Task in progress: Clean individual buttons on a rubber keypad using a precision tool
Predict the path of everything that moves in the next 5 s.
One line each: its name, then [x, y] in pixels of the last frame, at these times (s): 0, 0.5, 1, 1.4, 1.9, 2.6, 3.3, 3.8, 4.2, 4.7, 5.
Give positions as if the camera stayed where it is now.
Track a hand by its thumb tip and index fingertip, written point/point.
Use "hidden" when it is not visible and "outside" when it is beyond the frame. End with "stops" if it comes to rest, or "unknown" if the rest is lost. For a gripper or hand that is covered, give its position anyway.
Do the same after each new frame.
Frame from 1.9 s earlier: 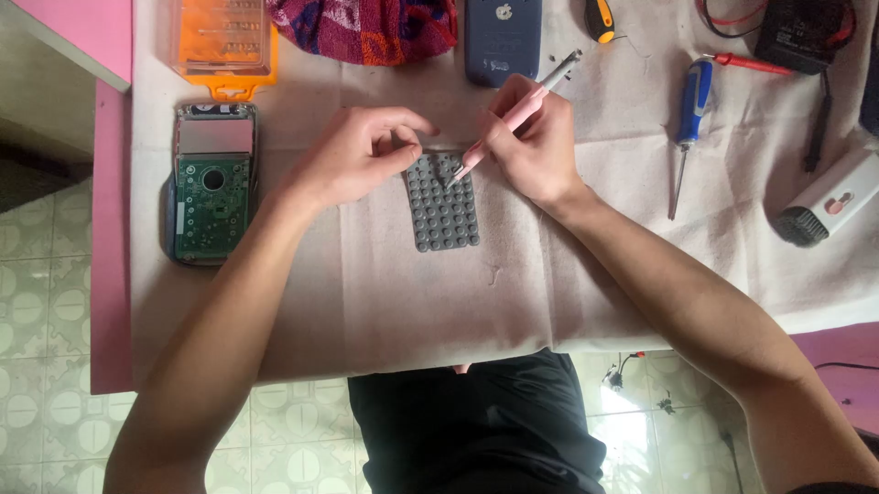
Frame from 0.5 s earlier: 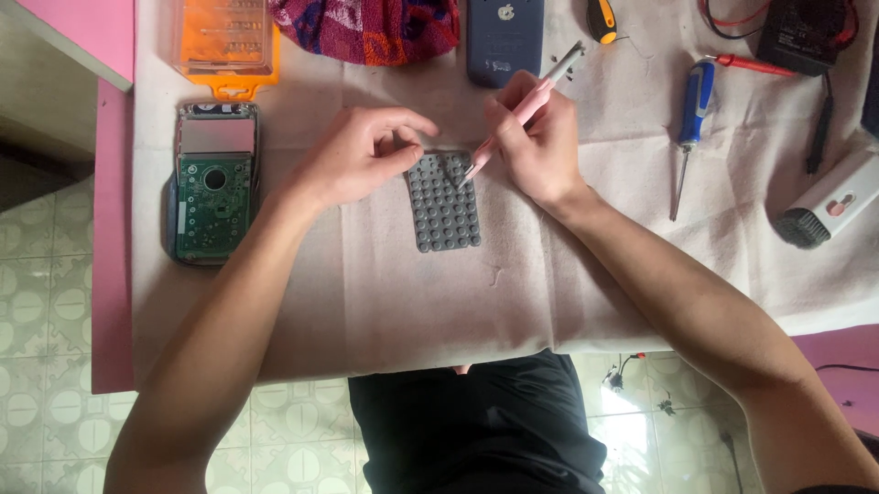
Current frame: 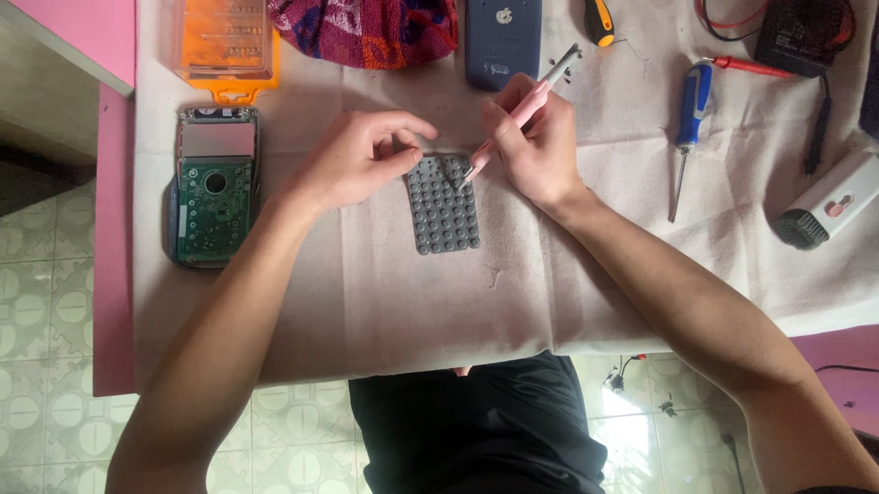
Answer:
right hand: [490, 101]/[501, 129] [490, 100]/[505, 124] [490, 99]/[505, 123] [492, 104]/[501, 133] [488, 103]/[493, 145] [488, 104]/[502, 135] [487, 104]/[499, 141] [485, 103]/[489, 144] [490, 101]/[498, 143] stops

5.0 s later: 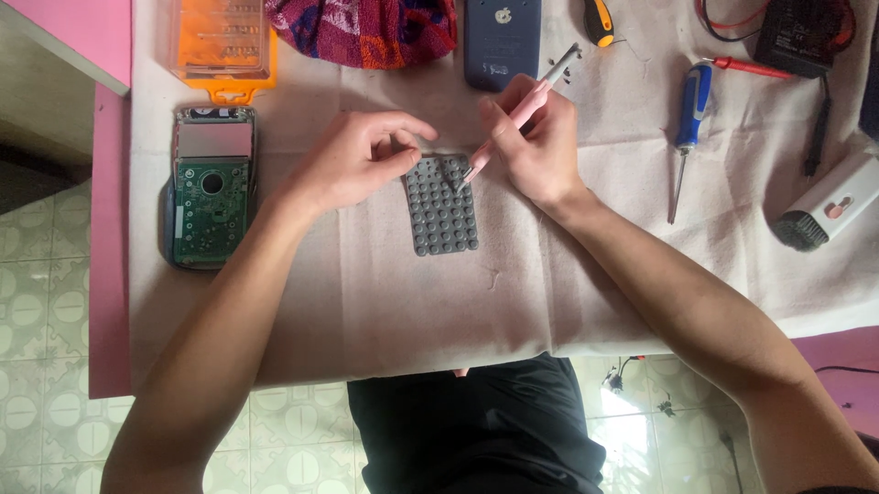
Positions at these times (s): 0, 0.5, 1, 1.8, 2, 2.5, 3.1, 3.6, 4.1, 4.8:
pink and grey pen-shaped precision tool: [518, 118] [519, 117] [538, 108] [526, 114] stops
right hand: [486, 99]/[499, 143] [486, 99]/[504, 127] [503, 88]/[520, 114] [493, 96]/[510, 122] stops

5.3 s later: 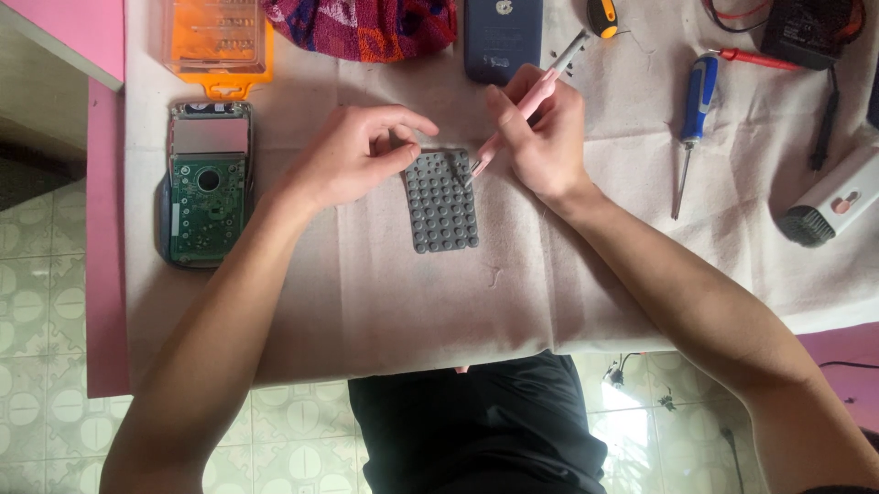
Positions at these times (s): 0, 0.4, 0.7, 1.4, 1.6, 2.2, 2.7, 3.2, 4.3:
right hand: [492, 89]/[510, 117] [491, 95]/[514, 128] [490, 96]/[513, 133] [488, 98]/[508, 136] [486, 96]/[505, 129] [487, 96]/[508, 133] [490, 97]/[510, 128] [490, 96]/[509, 132] [494, 98]/[502, 124]

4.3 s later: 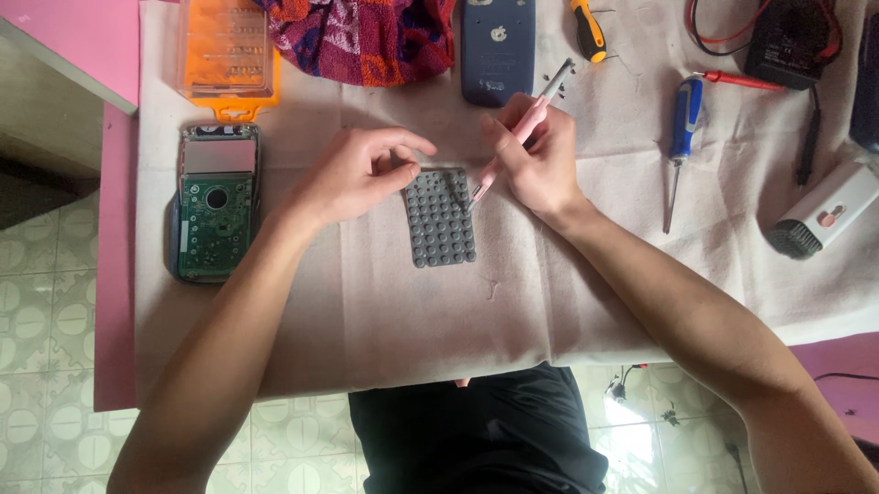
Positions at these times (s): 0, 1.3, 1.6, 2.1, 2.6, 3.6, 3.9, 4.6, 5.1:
right hand: [490, 119]/[498, 143] [484, 121]/[494, 144] [486, 120]/[496, 143] [484, 124]/[494, 144] [479, 121]/[496, 144] [470, 128]/[478, 172] [472, 124]/[495, 154] [471, 123]/[493, 163] [471, 123]/[475, 168]

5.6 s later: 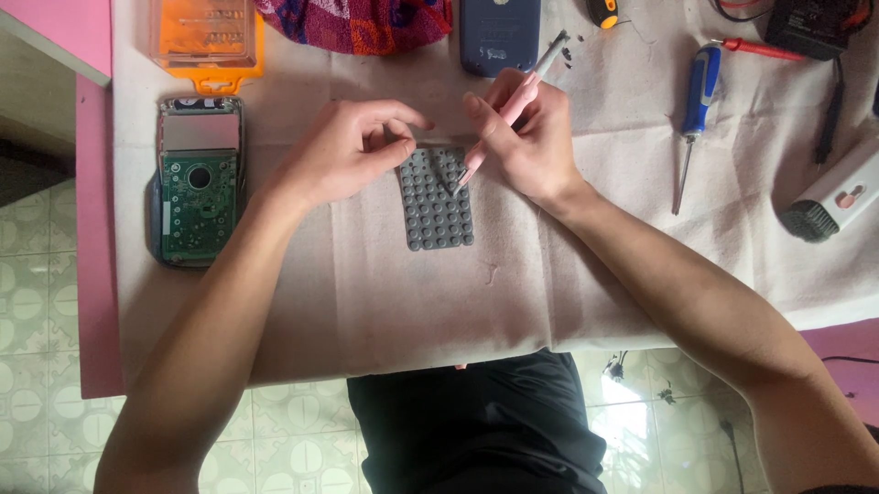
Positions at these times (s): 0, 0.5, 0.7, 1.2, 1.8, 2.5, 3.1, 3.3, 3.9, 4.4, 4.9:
right hand: [467, 95]/[488, 129] [469, 93]/[490, 137] [466, 99]/[485, 128] [465, 96]/[485, 124] [466, 96]/[485, 124] [468, 96]/[484, 123] [468, 98]/[487, 129] [467, 95]/[485, 123] [468, 95]/[486, 120] [467, 101]/[487, 123] [481, 91]/[501, 115]

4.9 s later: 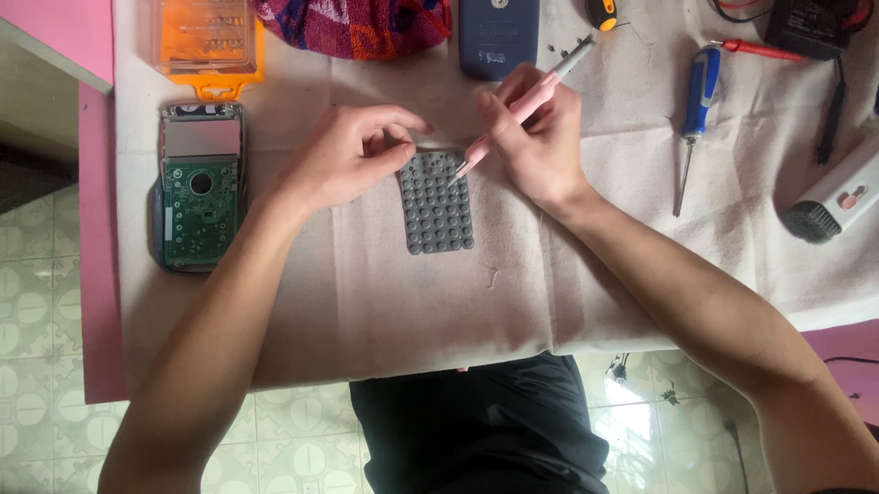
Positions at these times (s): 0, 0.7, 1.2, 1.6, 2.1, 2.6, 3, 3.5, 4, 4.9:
pink and grey pen-shaped precision tool: [521, 111] [504, 124] stops
right hand: [480, 94]/[499, 118] [461, 110]/[477, 156] [461, 111]/[480, 138] [459, 111]/[480, 135] [460, 112]/[480, 150] [460, 110]/[477, 148] [458, 114]/[465, 154] [458, 113]/[478, 143] [459, 111]/[466, 152] [457, 112]/[461, 153]

